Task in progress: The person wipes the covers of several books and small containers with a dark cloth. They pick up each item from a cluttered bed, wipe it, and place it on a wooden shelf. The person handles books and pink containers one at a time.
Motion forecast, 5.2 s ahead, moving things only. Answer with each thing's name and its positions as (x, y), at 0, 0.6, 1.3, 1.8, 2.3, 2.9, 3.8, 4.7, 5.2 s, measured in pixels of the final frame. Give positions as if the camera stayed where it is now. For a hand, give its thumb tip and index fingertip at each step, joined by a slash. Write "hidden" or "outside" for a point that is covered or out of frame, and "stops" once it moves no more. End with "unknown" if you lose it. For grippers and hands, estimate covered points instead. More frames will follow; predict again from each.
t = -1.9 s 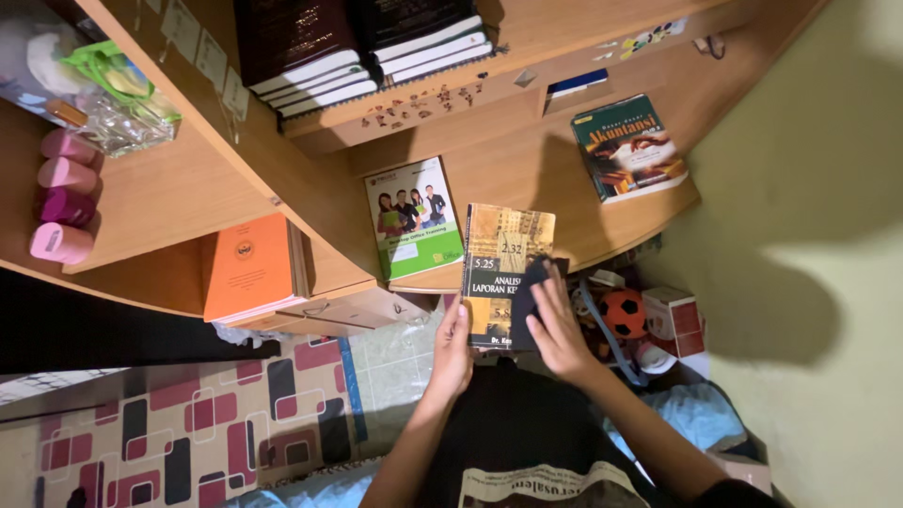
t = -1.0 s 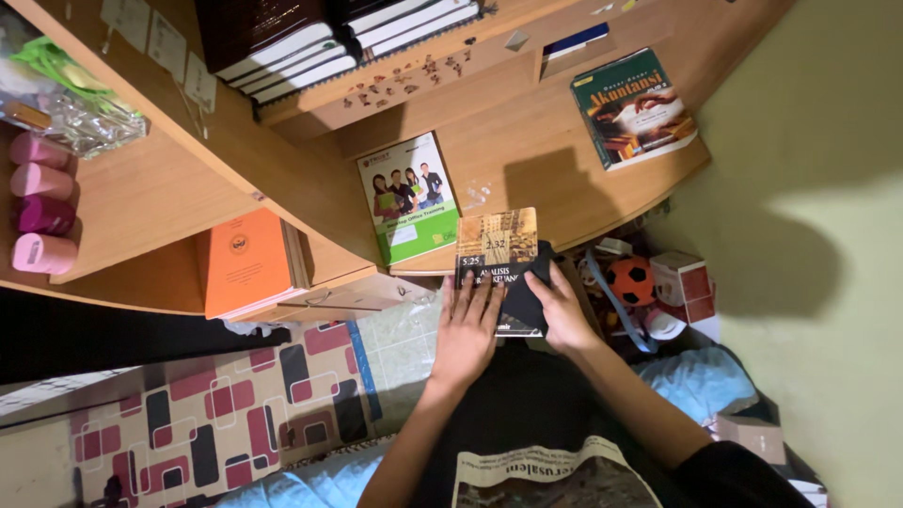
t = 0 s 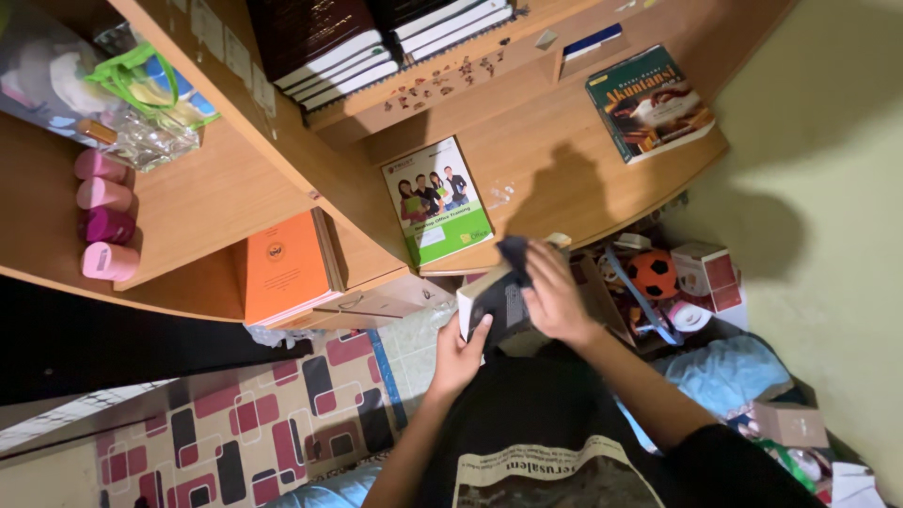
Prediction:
dark cloth: (516, 257) (487, 282) (477, 267) (497, 257) (587, 280) (617, 210) (668, 88) hidden hidden
tan and black Analisis Laporan Keuangan book: (504, 294) (502, 260) (498, 272) (489, 278) (511, 241) (593, 170) (600, 34) outside outside
left hand: (487, 321)/(485, 310) (438, 289)/(463, 272) (433, 298)/(461, 282) (429, 301)/(454, 284) (494, 280)/(487, 265) (587, 218)/(608, 188) (612, 116)/(595, 79) (594, 53)/(581, 24) (564, 15)/(568, 2)
right hand: (520, 282)/(510, 249) (494, 327)/(488, 297) (484, 305)/(477, 275) (501, 303)/(495, 289) (594, 246)/(568, 245) (621, 178)/(611, 163) (640, 33)/(619, 22) (619, 44)/outside outside

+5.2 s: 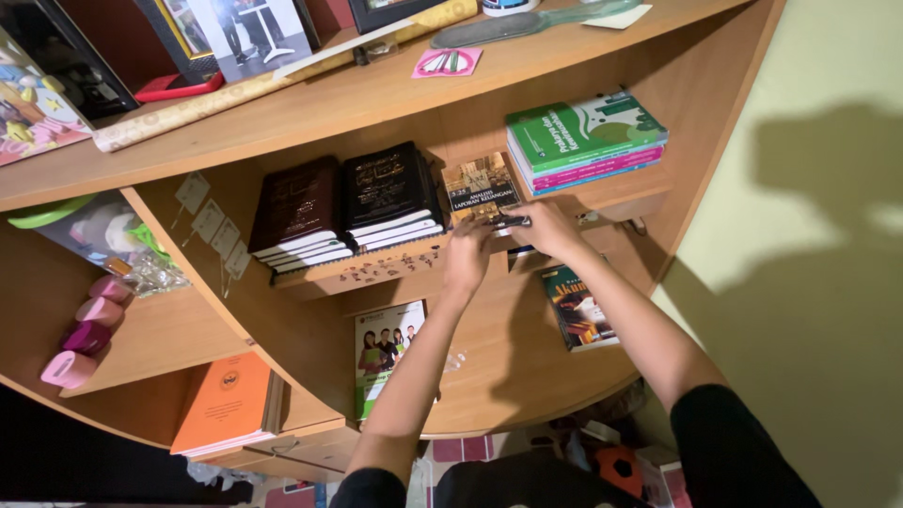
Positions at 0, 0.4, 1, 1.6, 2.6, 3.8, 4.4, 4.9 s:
dark cloth: hidden hidden hidden (562, 287) (553, 393) outside outside outside
left hand: (489, 237)/(492, 229) (488, 226)/(486, 216) (486, 221)/(484, 209) (510, 287)/(512, 278) (543, 390)/(548, 397) outside outside outside
right hand: (509, 231)/(506, 211) (504, 219)/(504, 202) (505, 216)/(499, 196) (556, 254)/(556, 243) (556, 398)/(562, 364) outside outside outside

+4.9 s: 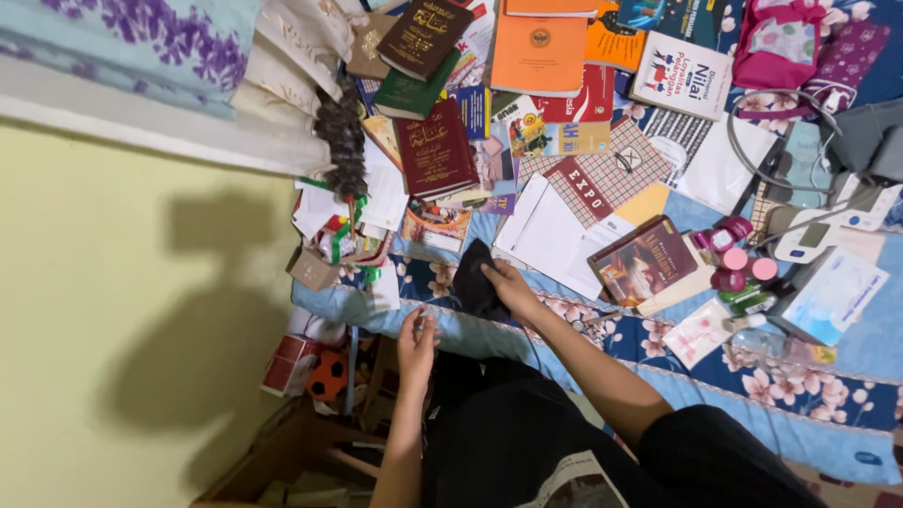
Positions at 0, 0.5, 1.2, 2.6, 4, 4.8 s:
dark cloth: (477, 282) (468, 226) (460, 183) (482, 280) (455, 331) (469, 366)
maroon book with gold Arabic lettering: (433, 148) (433, 148) (434, 151) (451, 246) (459, 330) (469, 340)
left hand: (429, 317)/(426, 306) (417, 264)/(421, 260) (420, 233)/(425, 233) (404, 264)/(440, 271) (417, 338)/(427, 312) (419, 358)/(418, 327)
right hand: (482, 267)/(476, 273) (463, 216)/(464, 219) (452, 183)/(477, 169) (480, 265)/(489, 251) (468, 375)/(481, 368) (463, 408)/(432, 377)

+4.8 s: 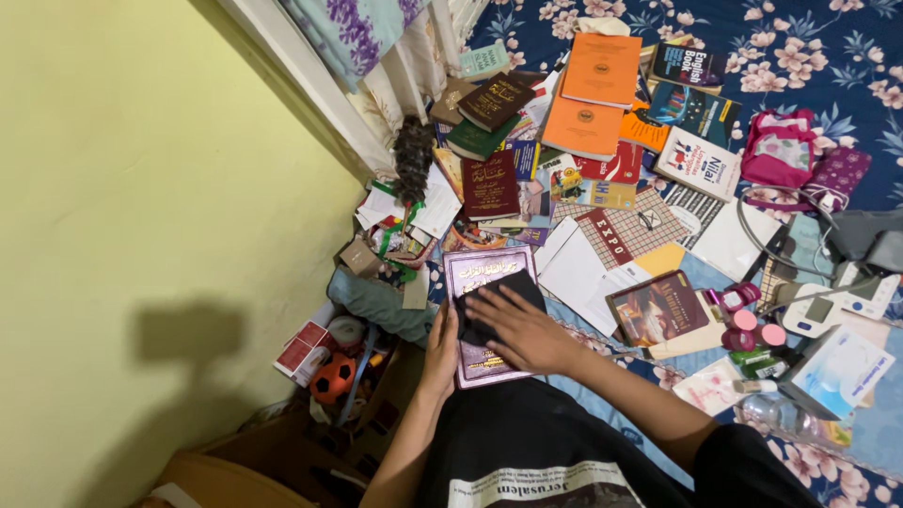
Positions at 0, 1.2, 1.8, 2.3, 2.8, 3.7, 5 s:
dark cloth: (501, 306) (507, 270) (520, 257) (509, 318) (510, 296) (496, 308) (518, 248)
maroon book with gold Arabic lettering: (495, 316) (505, 316) (510, 307) (497, 291) (495, 289) (491, 292) (497, 303)
left hand: (451, 314)/(453, 295) (470, 319)/(470, 295) (479, 312)/(478, 287) (456, 298)/(461, 278) (460, 304)/(457, 280) (450, 304)/(448, 281) (455, 311)/(462, 289)
right hand: (487, 346)/(468, 309) (503, 305)/(496, 262) (512, 290)/(513, 248) (512, 358)/(487, 325) (504, 330)/(493, 289) (485, 346)/(472, 304) (522, 275)/(522, 230)

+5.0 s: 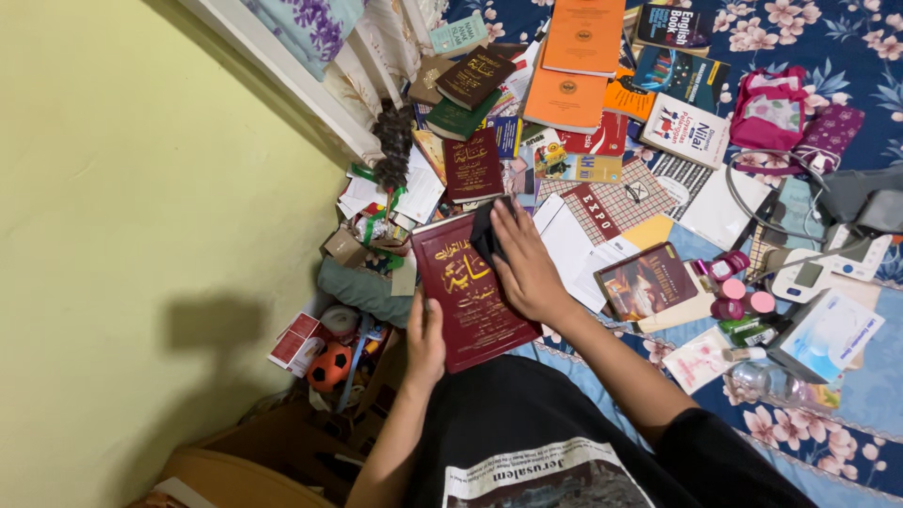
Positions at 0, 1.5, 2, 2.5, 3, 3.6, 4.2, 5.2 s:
dark cloth: (490, 231) (498, 244) (476, 271) (498, 307) (534, 287) (518, 308) (511, 358) (529, 396)
maroon book with gold Arabic lettering: (474, 288) (484, 293) (485, 291) (454, 279) (490, 317) (468, 324) (475, 354) (541, 346)
left hand: (431, 299)/(439, 275) (439, 296)/(443, 271) (435, 297)/(437, 275) (404, 296)/(417, 274) (438, 312)/(443, 296) (468, 401)/(470, 341) (446, 394)/(456, 354) (536, 396)/(527, 359)
right hand: (496, 258)/(493, 213) (498, 282)/(485, 234) (462, 315)/(436, 271) (501, 342)/(478, 301) (532, 288)/(521, 275) (512, 307)/(500, 300) (518, 349)/(505, 344) (571, 418)/(532, 392)

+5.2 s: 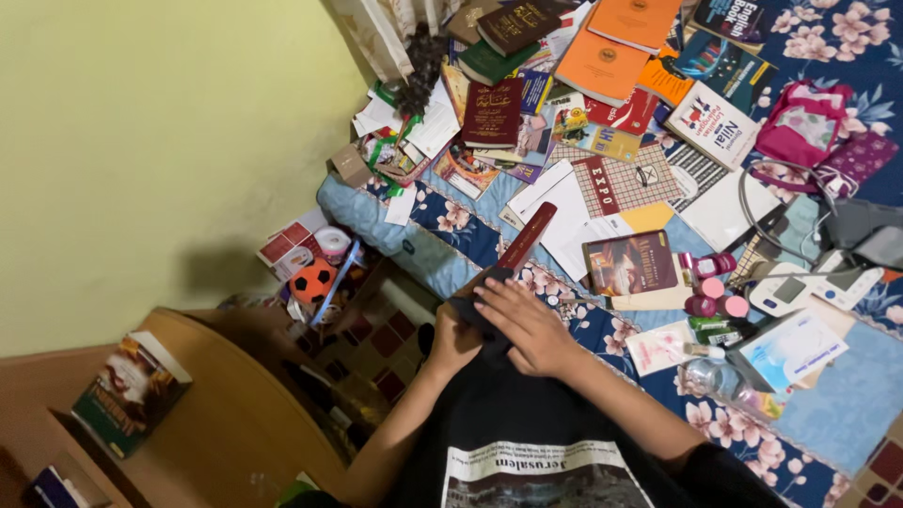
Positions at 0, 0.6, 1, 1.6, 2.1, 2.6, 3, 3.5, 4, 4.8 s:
dark cloth: (480, 306) (497, 300) (547, 227) (501, 284) (502, 271) (533, 245) (539, 247) (553, 297) (534, 321) hidden
maroon book with gold Arabic lettering: (504, 268) (522, 264) (514, 271) (497, 253) (495, 250) (493, 274) (498, 288) (509, 264) (495, 290) (397, 287)
left hand: (488, 313)/(488, 277) (495, 316)/(496, 296) (500, 302)/(500, 286) (428, 285)/(451, 271) (422, 284)/(443, 266) (432, 295)/(437, 281) (458, 301)/(470, 296) (502, 298)/(493, 274) (488, 322)/(511, 292) (371, 302)/(342, 270)
right hand: (513, 337)/(482, 301) (518, 330)/(491, 298) (550, 255)/(550, 212) (494, 342)/(469, 310) (478, 320)/(456, 284) (518, 277)/(509, 240) (521, 277)/(512, 244) (567, 274)/(546, 271) (519, 279)/(508, 278) (422, 274)/(415, 278)

